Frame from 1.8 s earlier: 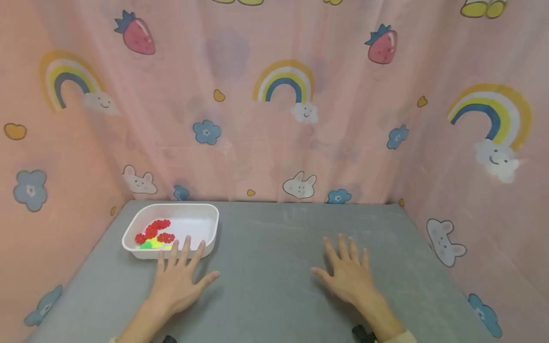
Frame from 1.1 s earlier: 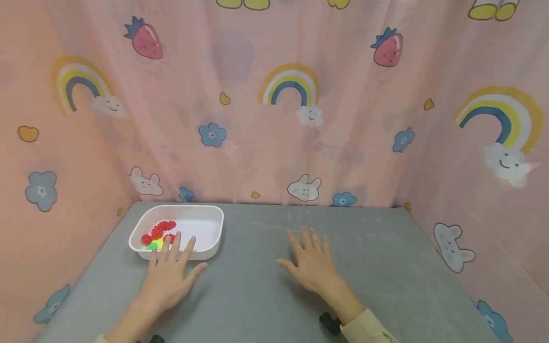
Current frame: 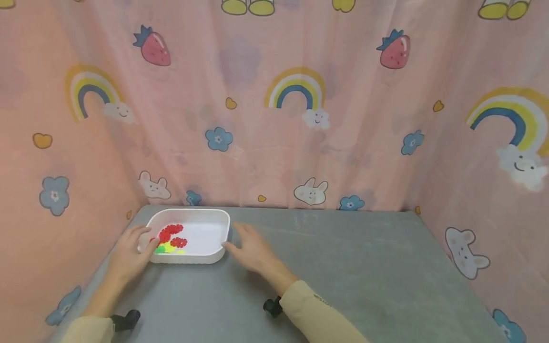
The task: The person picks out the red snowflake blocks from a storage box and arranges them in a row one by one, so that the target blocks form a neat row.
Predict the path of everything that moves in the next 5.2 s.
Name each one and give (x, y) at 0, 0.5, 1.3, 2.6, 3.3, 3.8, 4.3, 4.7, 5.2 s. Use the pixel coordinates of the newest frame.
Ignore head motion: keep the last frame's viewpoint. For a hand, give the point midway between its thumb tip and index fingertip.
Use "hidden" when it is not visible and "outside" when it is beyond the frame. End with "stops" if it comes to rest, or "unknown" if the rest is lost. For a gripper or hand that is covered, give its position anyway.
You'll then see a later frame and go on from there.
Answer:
white plastic storage box: (184, 234) (185, 234) (197, 234) (229, 268) (229, 273) stops
left hand: (165, 234) (164, 233) (175, 236) (203, 267) (203, 267) (203, 261) stops
right hand: (237, 231) (228, 234) (242, 236) (276, 270) (282, 272) (271, 262) (247, 261) (232, 265) (228, 275)

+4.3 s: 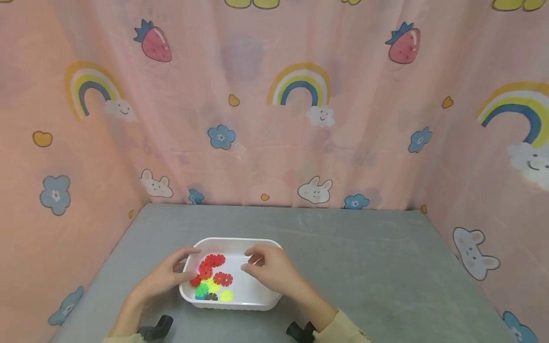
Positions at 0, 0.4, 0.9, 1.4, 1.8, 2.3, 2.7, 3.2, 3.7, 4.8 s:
red snowflake block: (226, 279) (226, 279) (226, 279) (226, 278) (227, 275) (231, 274) (244, 268) (274, 252) (298, 237) (294, 240)
right hand: (251, 262) (236, 266) (232, 275) (236, 280) (236, 276) (241, 273) (254, 266) (283, 251) (305, 237) (302, 237)

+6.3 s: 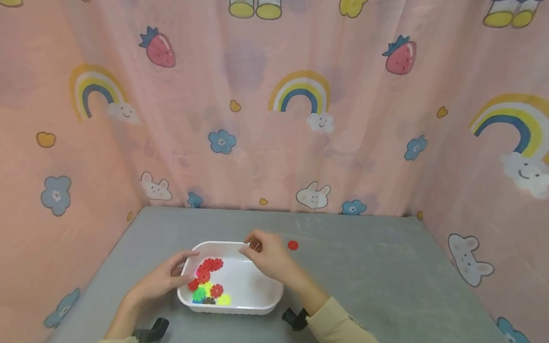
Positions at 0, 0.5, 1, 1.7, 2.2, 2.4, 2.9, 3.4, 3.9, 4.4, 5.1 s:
red snowflake block: (217, 291) (217, 291) (217, 291) (218, 285) (223, 275) (227, 272) (243, 263) (267, 251) (293, 239) (305, 239) (304, 245)
right hand: (250, 246) (227, 268) (223, 283) (226, 286) (231, 276) (236, 272) (251, 262) (274, 250) (299, 239) (312, 239) (315, 236)

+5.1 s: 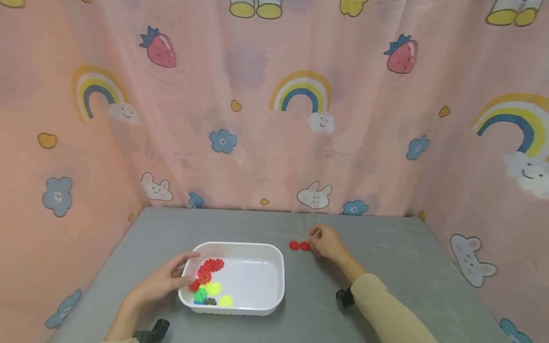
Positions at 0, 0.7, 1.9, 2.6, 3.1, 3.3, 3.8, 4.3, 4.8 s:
right hand: (316, 237) (299, 219) (248, 243) (221, 261) (208, 273) (206, 277) (202, 287) (201, 294) (207, 290)

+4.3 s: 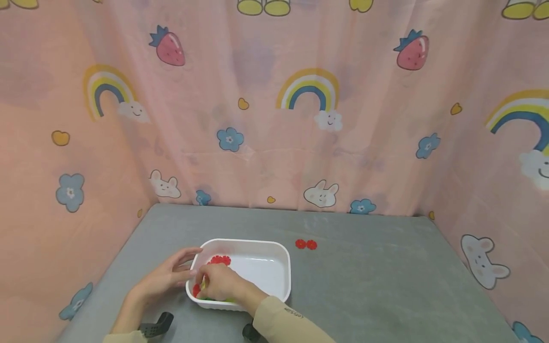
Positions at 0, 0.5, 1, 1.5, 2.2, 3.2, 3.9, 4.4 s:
red snowflake block: (197, 290) (203, 289) (220, 282) (243, 272) (280, 254) (320, 239) (322, 246) (322, 245)
right hand: (208, 291) (214, 287) (229, 278) (252, 269) (289, 251) (328, 237) (330, 240) (326, 233)

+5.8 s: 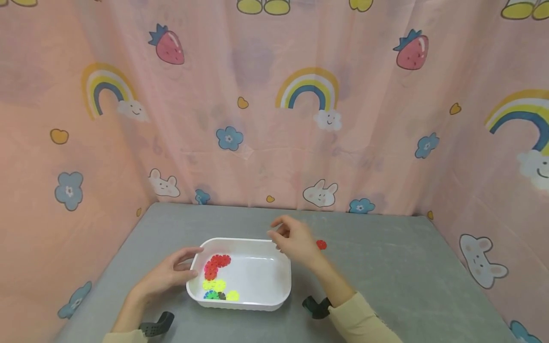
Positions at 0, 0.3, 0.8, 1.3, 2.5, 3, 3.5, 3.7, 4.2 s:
red snowflake block: (211, 272) (211, 272) (211, 272) (211, 272) (212, 276) (217, 275) (223, 276) (231, 273) (258, 266)
right hand: (277, 231) (261, 237) (237, 252) (225, 260) (221, 275) (227, 277) (235, 274) (243, 271) (268, 264)

